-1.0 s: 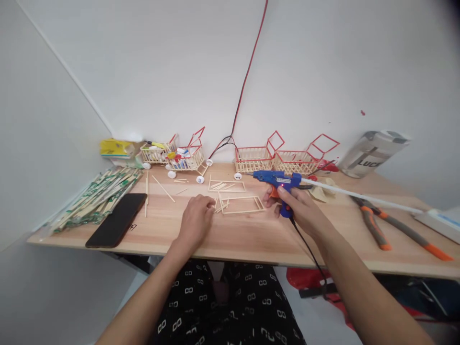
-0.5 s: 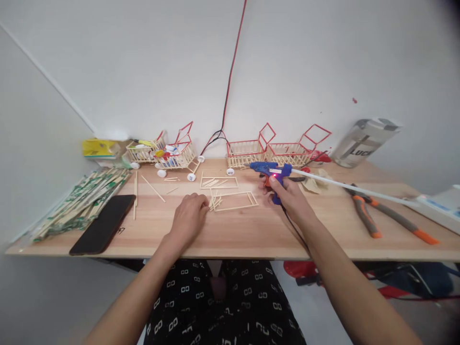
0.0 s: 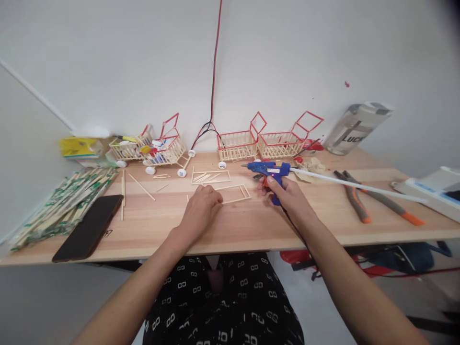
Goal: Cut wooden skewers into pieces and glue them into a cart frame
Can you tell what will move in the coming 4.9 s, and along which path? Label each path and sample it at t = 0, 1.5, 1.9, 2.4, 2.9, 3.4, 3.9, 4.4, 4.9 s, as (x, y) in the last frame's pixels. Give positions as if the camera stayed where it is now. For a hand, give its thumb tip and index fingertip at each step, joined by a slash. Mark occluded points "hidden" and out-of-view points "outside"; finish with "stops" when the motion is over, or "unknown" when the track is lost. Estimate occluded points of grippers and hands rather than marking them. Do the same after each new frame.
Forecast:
blue hot glue gun: (270, 171) (267, 175) (262, 178) (270, 189) (261, 191) stops
short wooden skewer piece: hidden (197, 199) (196, 189) (218, 187) stops
left hand: (221, 202)/(222, 206) (188, 199)/(191, 204) (194, 192)/(198, 192) (220, 188)/(219, 189) (219, 190)/(218, 190) stops
right hand: (266, 176)/(261, 181) (264, 182)/(262, 189) (260, 185)/(256, 193) (270, 199)/(265, 212) (261, 202)/(258, 213) (260, 202)/(258, 214) stops

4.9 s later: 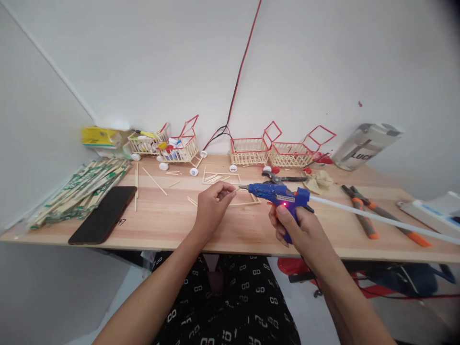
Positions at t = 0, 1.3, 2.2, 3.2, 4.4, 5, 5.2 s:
blue hot glue gun: (281, 196) (383, 195) (377, 206) (382, 204) stops
short wooden skewer piece: (234, 189) (227, 187) (230, 186) (250, 197) hidden (248, 188) (246, 188)
left hand: (234, 192)/(235, 193) (232, 189)/(227, 188) (235, 190)/(230, 187) (252, 197)/(252, 197) (238, 184)/(240, 186) (232, 193)/(237, 193) (232, 194)/(236, 195)
right hand: (276, 207)/(273, 219) (374, 200)/(383, 197) (377, 212)/(390, 211) (261, 200)/(260, 196) (269, 196)/(267, 194) (257, 194)/(255, 194) (255, 193)/(253, 193)

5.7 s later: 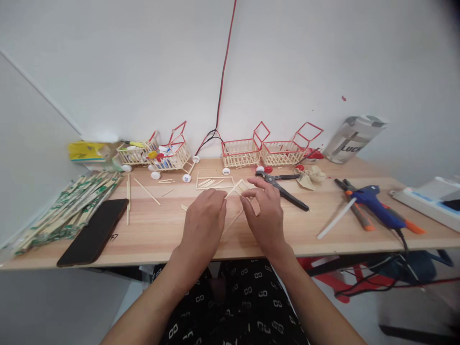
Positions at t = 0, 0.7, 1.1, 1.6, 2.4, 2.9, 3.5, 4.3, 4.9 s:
rectangular skewer frame with crossbars: (232, 202) (231, 203) (229, 202) (225, 202) (226, 202) (226, 203) (228, 204) (222, 196) (214, 190)
left hand: (224, 200)/(229, 201) (223, 202)/(227, 204) (220, 201)/(225, 203) (215, 198)/(220, 201) (217, 201)/(222, 202) (218, 200)/(223, 200) (203, 200)/(202, 193) (214, 196)/(214, 204) (205, 192)/(206, 194)
right hand: (245, 196)/(243, 197) (242, 197)/(241, 198) (242, 197)/(243, 194) (244, 200)/(238, 205) (242, 202)/(236, 208) (241, 202)/(236, 208) (248, 200)/(243, 205) (246, 206)/(240, 203) (393, 214)/(397, 205)

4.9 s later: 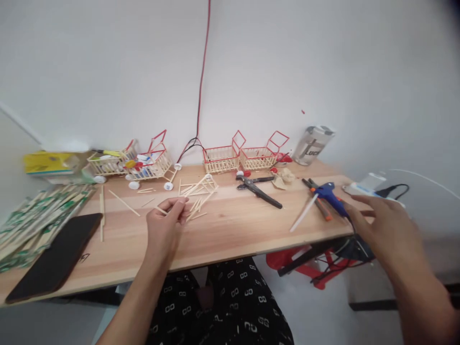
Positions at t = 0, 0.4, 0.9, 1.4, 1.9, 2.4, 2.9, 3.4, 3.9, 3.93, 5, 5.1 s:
blue hot glue gun: (328, 194) (328, 194) (339, 189) (254, 201) (235, 210) stops
rectangular skewer frame with crossbars: (197, 196) (198, 197) (199, 200) (198, 203) (194, 206) stops
left hand: (188, 199)/(189, 201) (188, 201)/(189, 201) (189, 201)/(190, 206) (188, 203)/(189, 209) stops
right hand: (343, 205)/(345, 198) (327, 199)/(341, 197) (334, 192)/(348, 192) (254, 212)/(250, 211) (236, 218)/(236, 224) (236, 219)/(237, 227) (236, 220)/(239, 227) (237, 219)/(240, 227) (236, 220)/(242, 231) stops

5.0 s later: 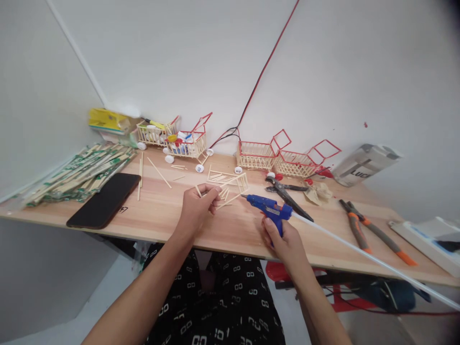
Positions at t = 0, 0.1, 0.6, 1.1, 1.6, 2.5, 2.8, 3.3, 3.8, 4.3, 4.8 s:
blue hot glue gun: (271, 209) (270, 209) (290, 203) (322, 201) (310, 204) (304, 204) (304, 205) (315, 207) (257, 188) (228, 198) (229, 198)
rectangular skewer frame with crossbars: (228, 193) (228, 193) (228, 194) (229, 194) (231, 193) (200, 171) (209, 178) (227, 190) (195, 171) (186, 176) (190, 179)
left hand: (222, 189)/(221, 195) (222, 190)/(221, 196) (223, 190)/(221, 197) (224, 190)/(222, 198) (226, 190)/(223, 197) (193, 167)/(191, 170) (201, 173)/(200, 177) (219, 184)/(217, 188) (185, 172)/(184, 173) (176, 175)/(176, 177) (182, 177)/(182, 179)
right hand: (265, 219)/(267, 232) (265, 219)/(265, 231) (294, 211)/(281, 218) (316, 208)/(303, 209) (306, 211)/(294, 211) (297, 212)/(289, 213) (297, 213)/(289, 214) (294, 210)/(291, 210) (246, 198)/(244, 192) (230, 205)/(227, 205) (233, 205)/(231, 206)

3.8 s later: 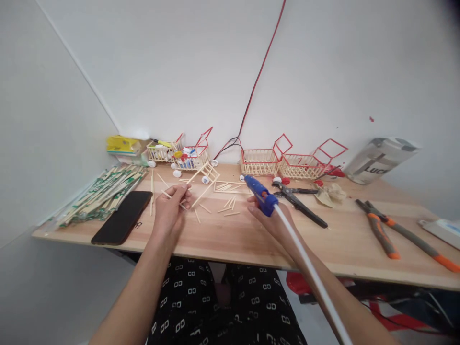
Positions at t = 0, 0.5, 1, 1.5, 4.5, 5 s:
blue hot glue gun: (262, 196) (234, 207) (236, 207) (283, 191) hidden hidden
rectangular skewer frame with crossbars: (200, 185) (193, 190) (197, 192) (219, 196) (246, 185) (251, 185)
left hand: (191, 186)/(190, 187) (183, 190)/(184, 192) (189, 191)/(189, 192) (210, 191)/(212, 193) (237, 171)/(233, 169) (270, 195)/(266, 189)
right hand: (251, 207)/(250, 200) (238, 214)/(234, 214) (240, 214)/(238, 215) (268, 197)/(269, 199) unknown

